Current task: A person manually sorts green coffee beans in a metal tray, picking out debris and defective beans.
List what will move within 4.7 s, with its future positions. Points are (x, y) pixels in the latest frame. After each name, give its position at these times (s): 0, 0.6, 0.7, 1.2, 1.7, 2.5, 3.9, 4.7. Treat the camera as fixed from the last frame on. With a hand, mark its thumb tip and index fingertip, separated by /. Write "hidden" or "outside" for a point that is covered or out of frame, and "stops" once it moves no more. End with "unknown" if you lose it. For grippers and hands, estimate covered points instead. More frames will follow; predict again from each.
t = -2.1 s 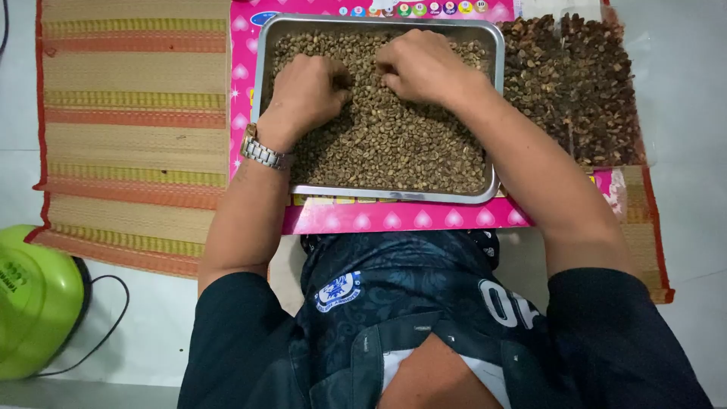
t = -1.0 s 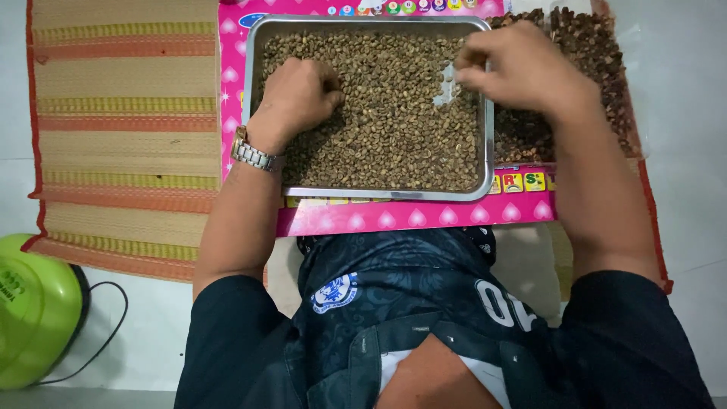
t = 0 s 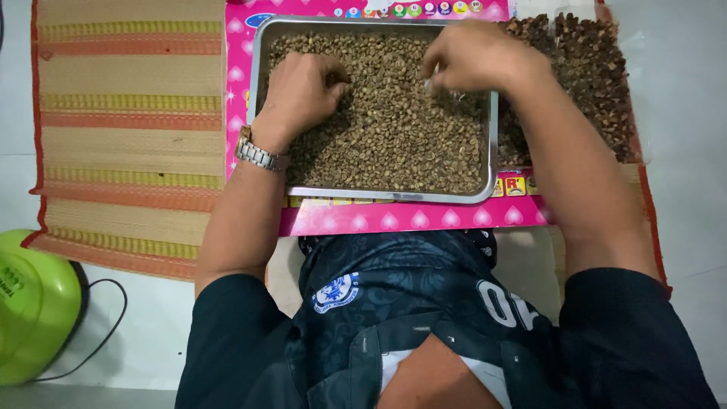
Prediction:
left hand: (336, 88)/(342, 82) (334, 88)/(342, 81) (335, 88)/(341, 79) (338, 88)/(342, 80) (336, 86)/(340, 78) (339, 90)/(344, 79) (338, 91)/(347, 83) (377, 123)/(386, 106)
right hand: (434, 90)/(427, 77) (400, 55)/(396, 53) (404, 55)/(397, 56) (491, 56)/(490, 49) (524, 59)/(523, 40) (472, 126)/(480, 104) (387, 122)/(382, 117) (408, 121)/(405, 116)

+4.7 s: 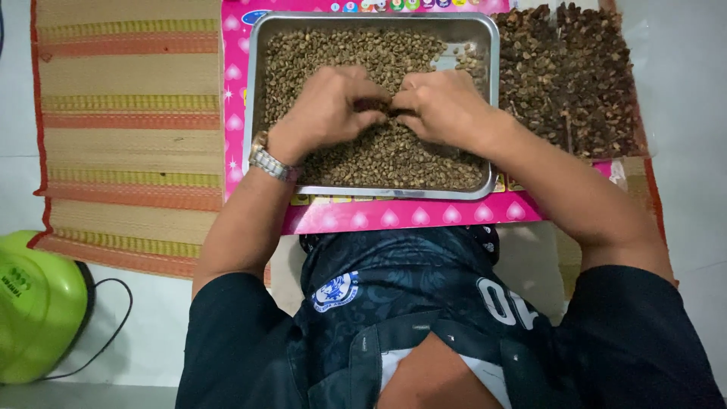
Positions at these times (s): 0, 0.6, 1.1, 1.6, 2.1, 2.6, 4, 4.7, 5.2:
left hand: (376, 118)/(385, 101) (350, 107)/(363, 99) (360, 110)/(370, 99) (358, 109)/(372, 96) (359, 108)/(372, 96) (357, 97)/(365, 90) (350, 107)/(364, 96) stops
right hand: (408, 115)/(405, 110) (411, 109)/(405, 102) (403, 110)/(398, 106) (403, 109)/(399, 110) (402, 110)/(397, 112) (484, 86)/(479, 76) (403, 101)/(396, 100) (515, 54)/(514, 49) (514, 79)/(508, 46)

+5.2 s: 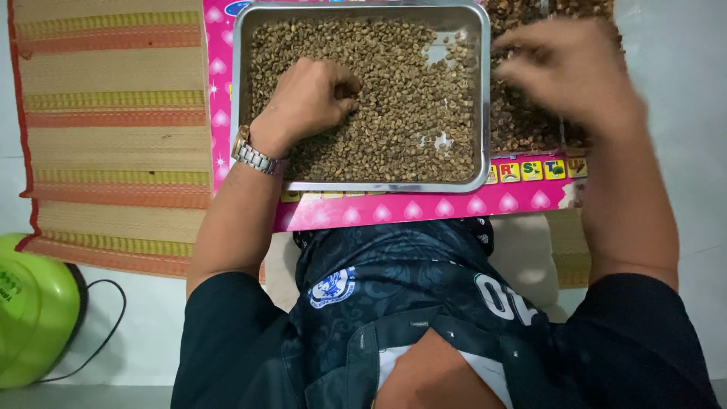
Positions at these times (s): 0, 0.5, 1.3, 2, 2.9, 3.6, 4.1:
left hand: (342, 104)/(354, 91) (339, 102)/(352, 94) (346, 86)/(350, 82) (347, 83)/(344, 75) (342, 77)/(346, 72) (366, 121)/(371, 108) (352, 113)/(365, 104)
right hand: (508, 70)/(501, 37) (401, 99)/(393, 91) (390, 98)/(402, 90) (476, 43)/(470, 38) (518, 54)/(515, 36) (462, 99)/(451, 85) (432, 96)/(426, 85)

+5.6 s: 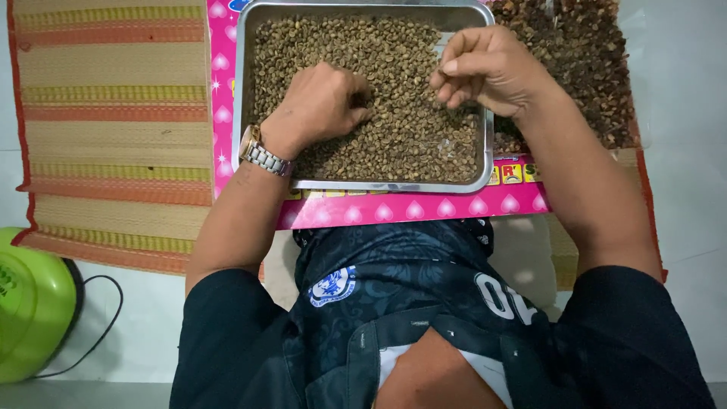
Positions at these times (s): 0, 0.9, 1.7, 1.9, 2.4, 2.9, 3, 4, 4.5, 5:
dark coffee bean: (441, 70) (468, 81) (445, 76) (447, 79) (455, 61) hidden hidden hidden hidden hidden
left hand: (359, 111)/(363, 99) (355, 109)/(364, 95) (356, 112)/(365, 98) (356, 110)/(365, 98) (355, 111)/(365, 97) (356, 111)/(359, 99) (358, 109)/(359, 97) (336, 87)/(346, 80) (366, 129)/(380, 107) (348, 98)/(359, 91)
right hand: (446, 70)/(445, 66) (474, 85)/(469, 72) (452, 85)/(443, 64) (454, 83)/(449, 73) (458, 65)/(455, 54) (595, 55)/(600, 7) (578, 55)/(580, 12) (432, 84)/(422, 67) (415, 86)/(399, 73) (414, 82)/(420, 77)

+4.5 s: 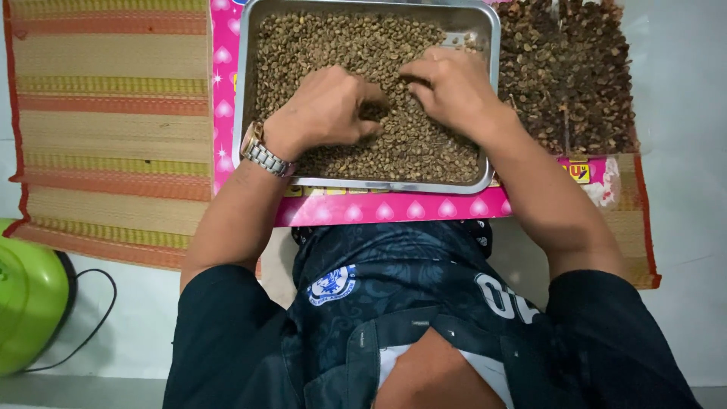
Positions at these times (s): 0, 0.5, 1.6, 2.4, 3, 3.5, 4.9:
left hand: (369, 126)/(383, 104) (351, 94)/(362, 88) (352, 90)/(357, 85) stops
right hand: (419, 84)/(403, 70) (418, 80)/(424, 75) (415, 72)/(417, 75) (426, 68)/(420, 58) (433, 71)/(424, 62) (424, 69)/(421, 57) (467, 34)/(454, 20)

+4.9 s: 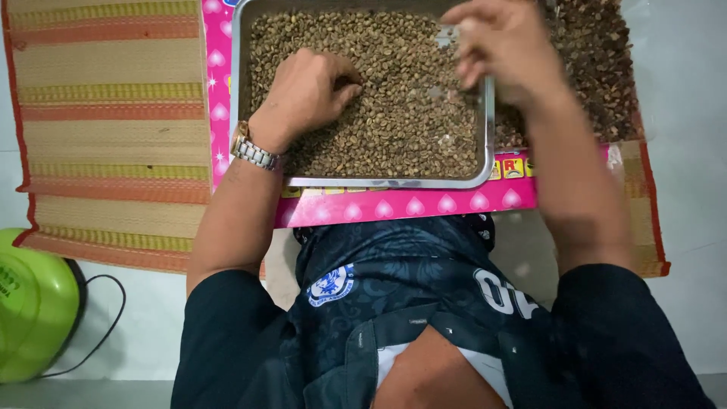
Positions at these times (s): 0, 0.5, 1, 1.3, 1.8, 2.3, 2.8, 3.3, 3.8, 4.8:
left hand: (347, 89)/(353, 80) (342, 89)/(349, 78) (344, 88)/(350, 79) (362, 104)/(361, 96) (355, 86)/(357, 85) (359, 110)/(357, 103) (316, 107)/(311, 95) (361, 86)/(363, 82) (365, 105)/(360, 97) (361, 64)/(363, 58)
right hand: (460, 28)/(446, 14) outside/(602, 5) (383, 145)/(380, 130) (397, 85)/(408, 85) (391, 99)/(399, 94) (399, 71)/(417, 87) (413, 47)/(425, 68) (399, 91)/(407, 90) (393, 94)/(396, 82) (406, 69)/(398, 64)

